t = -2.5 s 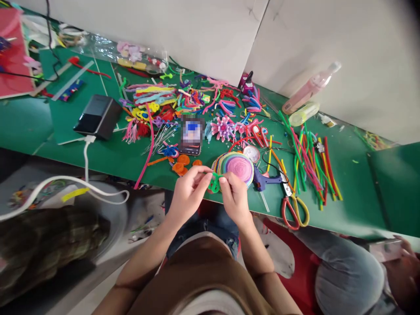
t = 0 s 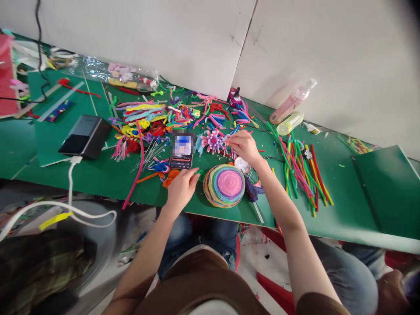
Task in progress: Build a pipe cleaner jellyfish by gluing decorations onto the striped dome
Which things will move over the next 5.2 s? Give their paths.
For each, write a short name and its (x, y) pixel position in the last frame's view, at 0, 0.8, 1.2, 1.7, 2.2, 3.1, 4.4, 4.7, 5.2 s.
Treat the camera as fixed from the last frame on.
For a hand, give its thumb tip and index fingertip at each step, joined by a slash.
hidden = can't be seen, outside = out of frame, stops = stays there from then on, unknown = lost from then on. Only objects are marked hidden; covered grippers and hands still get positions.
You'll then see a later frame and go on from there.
red pipe cleaner: (244, 146) (279, 89) (225, 167) (212, 199) (216, 201) (218, 201) (218, 188) (224, 196) (220, 198)
left hand: (198, 175)/(199, 169) (193, 173)/(195, 169) (192, 176)/(198, 176) (214, 203)/(213, 203) (216, 207)/(212, 211) (213, 210)/(212, 215) (216, 189)/(218, 191) (219, 202)/(228, 201) (214, 203)/(222, 205)
right hand: (226, 143)/(225, 145) (302, 61)/(284, 66) (223, 166)/(223, 169) (213, 193)/(215, 194) (218, 196)/(218, 195) (216, 200)/(218, 203) (225, 189)/(219, 188) (230, 198)/(223, 195) (226, 201)/(218, 199)

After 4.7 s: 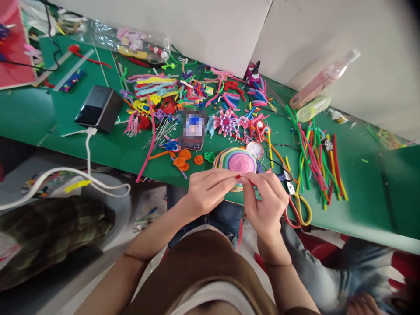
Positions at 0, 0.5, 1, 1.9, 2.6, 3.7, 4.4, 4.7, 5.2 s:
red pipe cleaner: (238, 178) (234, 179) (225, 185) (221, 160) (212, 210) (221, 171) (223, 177) (224, 187) (221, 195)
left hand: (233, 183)/(243, 182) (228, 183)/(237, 185) (219, 185)/(221, 183) (224, 157)/(222, 163) (215, 217)/(212, 217) (220, 170)/(218, 173) (224, 176)/(222, 180) (227, 192)/(224, 192) (220, 200)/(218, 199)
right hand: (245, 180)/(238, 176) (241, 182)/(233, 179) (233, 184)/(227, 185) (230, 173)/(221, 164) (217, 213)/(219, 212) (227, 180)/(220, 175) (227, 184)/(220, 179) (228, 189)/(223, 188) (225, 194)/(225, 195)

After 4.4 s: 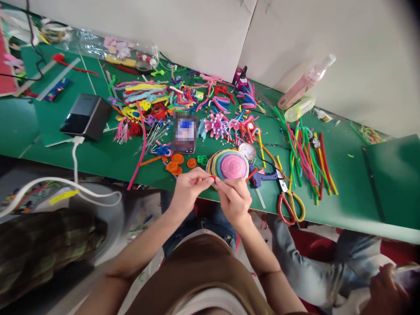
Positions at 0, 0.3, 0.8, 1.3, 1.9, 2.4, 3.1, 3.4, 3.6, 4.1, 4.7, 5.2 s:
red pipe cleaner: (214, 179) (215, 188) (213, 197) (216, 185) (215, 190) (217, 180) (214, 173) (219, 177) (219, 183) (226, 173) (248, 156) (236, 148)
red and yellow scissors: (286, 194) (286, 194) (286, 194) (286, 194) (286, 194) (286, 194) (286, 194) (286, 194) (286, 194) (286, 194) (285, 194) (312, 218)
left hand: (214, 178)/(213, 181) (218, 193)/(216, 193) (212, 202)/(210, 201) (216, 186)/(211, 190) (216, 192)/(212, 196) (217, 182)/(215, 185) (213, 171)/(212, 178) (221, 177)/(216, 187) (220, 180)/(216, 189) (227, 173)/(225, 175) (224, 163)/(219, 164) (221, 158)/(217, 158)
right hand: (218, 185)/(211, 181) (219, 190)/(215, 189) (216, 195)/(217, 196) (218, 189)/(215, 187) (221, 187)/(216, 188) (221, 184)/(215, 183) (217, 181)/(211, 171) (222, 179)/(215, 175) (224, 182)/(217, 182) (231, 177)/(226, 172) (287, 209)/(291, 201) (307, 225)/(314, 224)

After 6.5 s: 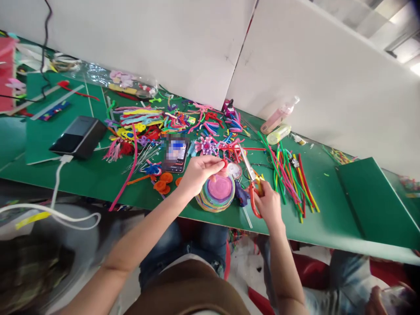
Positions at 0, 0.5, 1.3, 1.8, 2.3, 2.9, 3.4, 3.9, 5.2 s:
red pipe cleaner: (225, 163) (205, 174) (202, 186) (208, 186) (216, 186) (219, 187) (220, 189) (210, 183) (215, 196)
red and yellow scissors: (253, 181) (273, 200) stops
blue glue gun: (241, 196) (241, 196) (257, 190) (258, 189) (256, 204) (249, 210) (250, 206) stops
left hand: (225, 164)/(224, 165) (207, 176)/(205, 173) (206, 189)/(206, 186) (211, 189)/(206, 187) (216, 187)/(212, 190) (217, 189)/(217, 190) (217, 190)/(219, 191) (212, 186)/(208, 186) (217, 200)/(210, 195)
right hand: (249, 188)/(255, 185) (275, 206)/(280, 205) (256, 196)/(252, 188) (245, 193)/(251, 197) (244, 204)/(249, 208) (239, 211)/(242, 211) (244, 207)/(244, 204) (257, 215)/(255, 196) (216, 200)/(212, 199)

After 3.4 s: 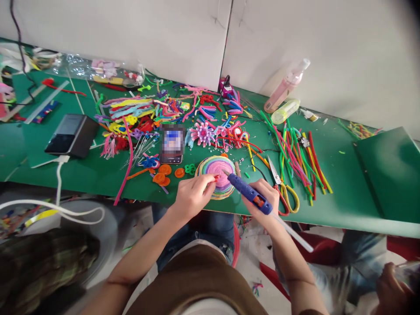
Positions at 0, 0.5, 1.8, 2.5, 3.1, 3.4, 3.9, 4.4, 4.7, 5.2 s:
red pipe cleaner: (217, 178) (206, 172) (212, 186) (213, 185) (213, 185) (214, 185) (214, 186) (211, 190) (210, 195) (210, 194)
blue glue gun: (250, 193) (256, 187) (253, 191) stops
left hand: (213, 179)/(216, 179) (209, 175)/(204, 175) (213, 189)/(206, 185) (208, 186)/(210, 184) (207, 186)/(213, 181) (207, 188)/(216, 182) (207, 191)/(216, 184) (208, 193)/(200, 177) (210, 196)/(201, 179) (209, 195)/(206, 189)
right hand: (245, 194)/(245, 191) (262, 200)/(259, 181) (212, 189)/(209, 188) (215, 186)/(213, 190) (215, 186)/(211, 187) (216, 186)/(212, 188) (216, 187)/(212, 190) (214, 190)/(213, 195) (212, 191)/(212, 197) (211, 195)/(209, 198)

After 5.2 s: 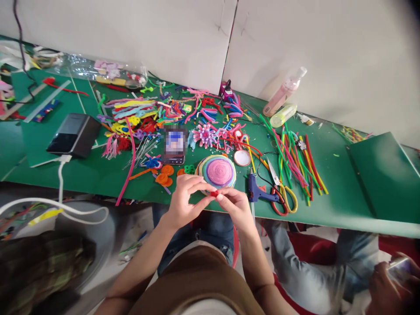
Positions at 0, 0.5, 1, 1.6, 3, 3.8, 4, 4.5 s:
green looped pipe cleaner: (190, 170) (190, 170) (190, 170) hidden (224, 164) (231, 166) stops
red pipe cleaner: (215, 193) (213, 199) (212, 196) (243, 191) hidden hidden hidden hidden
blue glue gun: (257, 192) (257, 192) (257, 192) (257, 192) (272, 186) (261, 183) stops
left hand: (214, 194)/(211, 189) (213, 199)/(210, 189) (197, 195)/(191, 176) (190, 172)/(189, 167) (224, 167)/(220, 157) (224, 167)/(227, 162) stops
right hand: (216, 195)/(213, 197) (213, 197)/(212, 203) (214, 196)/(213, 200) (248, 189)/(244, 190) (263, 190)/(262, 184) (248, 186)/(252, 188) (247, 186)/(252, 190) (249, 187)/(254, 191)

